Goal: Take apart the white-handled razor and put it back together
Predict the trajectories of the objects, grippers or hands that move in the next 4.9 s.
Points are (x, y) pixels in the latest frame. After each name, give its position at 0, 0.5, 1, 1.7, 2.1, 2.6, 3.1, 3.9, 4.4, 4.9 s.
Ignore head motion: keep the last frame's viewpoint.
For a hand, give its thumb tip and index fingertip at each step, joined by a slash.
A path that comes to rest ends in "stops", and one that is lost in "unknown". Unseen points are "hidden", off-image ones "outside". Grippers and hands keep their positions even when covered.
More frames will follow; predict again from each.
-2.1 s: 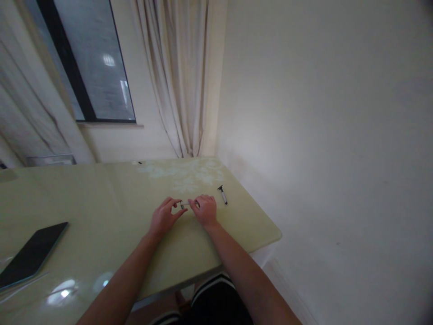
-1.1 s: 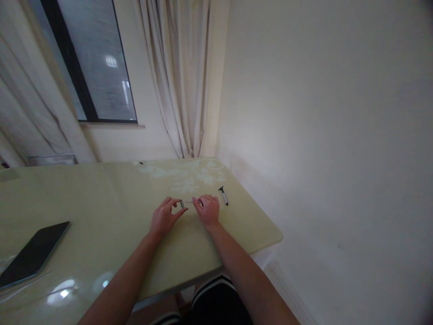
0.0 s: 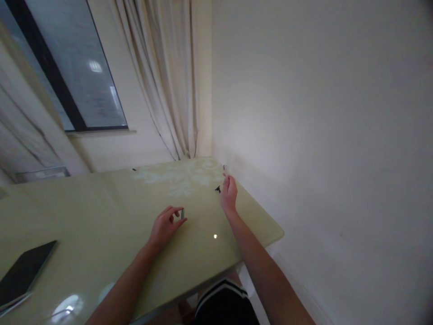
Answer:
white and black razor handle: (219, 190) (219, 190) (219, 190) (220, 194) (221, 194) (182, 199) (159, 212) stops
toothbrush with dark bristles: (225, 176) (235, 185) (230, 193) (227, 194) (227, 194) (227, 194) (227, 194) (179, 202) (173, 206) (170, 208)
razor blade cartridge: (183, 214) (210, 203) (212, 198) (209, 200) (164, 204) (144, 214) stops
razor blade cartridge: (217, 188) (217, 188) (217, 188) (217, 190) (217, 189) (179, 193) (159, 201) (159, 201) (159, 201) (155, 202)
left hand: (186, 217)/(184, 210) (211, 208)/(207, 203) (213, 200)/(209, 196) (211, 204)/(209, 199) (165, 207)/(163, 203) (147, 216)/(147, 212) (147, 216)/(147, 211) (147, 215)/(146, 212) (155, 210)/(152, 216) (164, 216)/(158, 226)
right hand: (228, 179)/(223, 176) (232, 191)/(228, 189) (232, 199)/(228, 194) (222, 195)/(225, 196) (222, 198)/(225, 200) (186, 203)/(189, 207) (170, 207)/(176, 211) (188, 207)/(184, 203) (177, 210)/(181, 205) (170, 216)/(173, 214)

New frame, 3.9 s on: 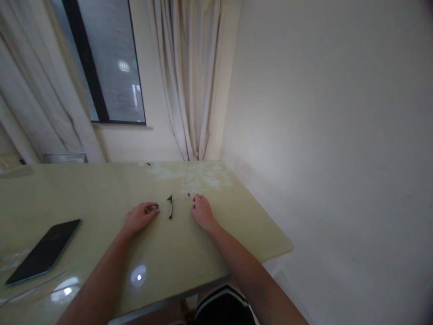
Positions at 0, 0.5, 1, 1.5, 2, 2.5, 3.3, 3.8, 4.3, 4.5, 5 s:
white and black razor handle: (170, 208) (170, 208) (169, 206) (179, 205) (200, 208) (198, 213) (226, 192) (230, 192) (226, 192) (224, 192) (215, 196)
toothbrush with dark bristles: (192, 200) (186, 203) (182, 204) (185, 197) (185, 203) stops
razor blade cartridge: (170, 197) (170, 197) (166, 197) (181, 196) (192, 207) (190, 213) (209, 208) (220, 198) (223, 200) stops
left hand: (158, 209)/(156, 206) (167, 204)/(163, 210) (174, 212)/(167, 220) (178, 210)/(174, 216) (187, 212)/(186, 199) (189, 218)/(190, 207) (205, 213)/(209, 205) (219, 204)/(217, 197) (203, 206)/(202, 196) (170, 203)/(165, 198) (158, 213)/(154, 209)
right hand: (197, 207)/(193, 202) (186, 208)/(190, 203) (180, 212)/(182, 211) (182, 202)/(182, 208) (196, 206)/(197, 209) (192, 215)/(198, 218) (227, 191)/(219, 195) (232, 192)/(223, 197) unknown

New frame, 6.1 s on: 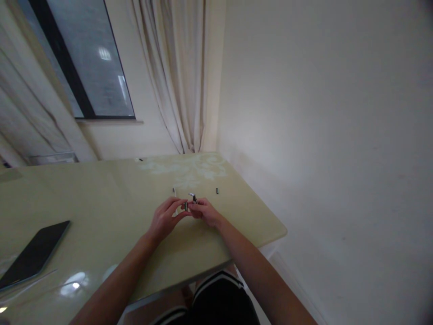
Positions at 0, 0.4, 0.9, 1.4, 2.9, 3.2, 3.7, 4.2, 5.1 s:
white and black razor handle: (195, 199) (194, 199) (198, 198) (192, 209) (190, 200) stops
razor blade cartridge: (185, 206) (186, 206) (186, 200) (182, 210) (179, 199) stops
left hand: (188, 212)/(188, 201) (188, 213)/(188, 202) (184, 200)/(185, 204) (186, 207)/(186, 213) (181, 206)/(180, 195) stops
right hand: (188, 206)/(184, 210) (188, 208)/(184, 209) (187, 206)/(188, 205) (190, 212)/(185, 206) (190, 204)/(188, 202) (190, 204)/(186, 201) stops

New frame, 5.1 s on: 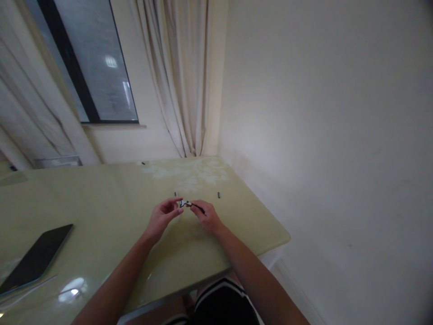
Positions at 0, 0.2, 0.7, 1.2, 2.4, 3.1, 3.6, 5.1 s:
white and black razor handle: (193, 205) (193, 204) (207, 194) (226, 193) stops
toothbrush with dark bristles: (176, 196) (176, 196) (176, 196) (177, 206) hidden (246, 182) (209, 197) (210, 194)
razor blade cartridge: (181, 203) (181, 201) (199, 186) (222, 188) stops
razor blade cartridge: (219, 195) (219, 195) (219, 195) (219, 195) (217, 198) (205, 203) (195, 200) (197, 203)
left hand: (183, 209)/(182, 199) (182, 207)/(182, 198) (177, 202)/(175, 204) (174, 215)/(171, 222) (214, 199)/(213, 196) (201, 203)/(202, 204) (194, 203)/(192, 204) (195, 204)/(194, 203)
right hand: (190, 207)/(186, 206) (191, 206)/(187, 205) (205, 195)/(204, 192) (225, 193)/(224, 197) unknown

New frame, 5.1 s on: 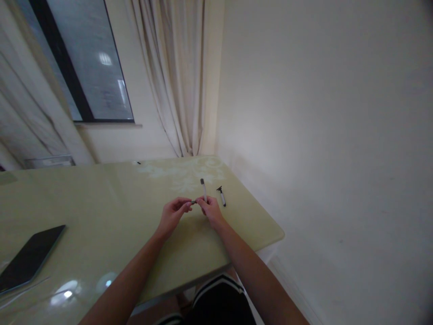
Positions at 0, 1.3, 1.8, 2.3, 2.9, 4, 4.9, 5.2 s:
toothbrush with dark bristles: (204, 192) (204, 193) (204, 193) (203, 194) (200, 195) (197, 197) (191, 205) (193, 200)
razor blade cartridge: (194, 202) (195, 205) (196, 206) (195, 208) (195, 209) (194, 209) (179, 198) (180, 198)
left hand: (191, 203)/(190, 202) (196, 211)/(195, 201) (197, 212)/(196, 201) (196, 214)/(195, 204) (195, 214)/(196, 203) (196, 213)/(195, 203) (183, 202)/(179, 193) (184, 203)/(181, 194)
right hand: (196, 199)/(197, 204) (196, 199)/(197, 204) (197, 200)/(198, 204) (196, 201)/(195, 206) (195, 203)/(193, 207) (192, 207)/(191, 210) (193, 203)/(193, 208) (194, 202)/(195, 209)

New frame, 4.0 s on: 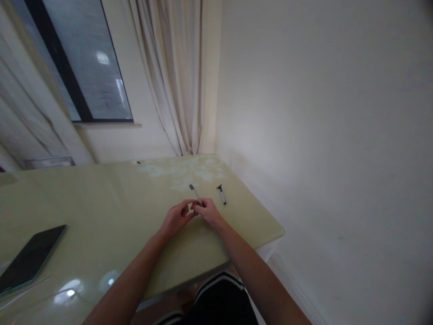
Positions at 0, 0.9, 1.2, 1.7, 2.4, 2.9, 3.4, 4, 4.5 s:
toothbrush with dark bristles: (198, 196) (191, 203) (193, 199) (194, 198) (193, 201) stops
razor blade cartridge: (194, 208) (179, 196) stops
left hand: (196, 211)/(195, 202) (183, 201)/(179, 192) stops

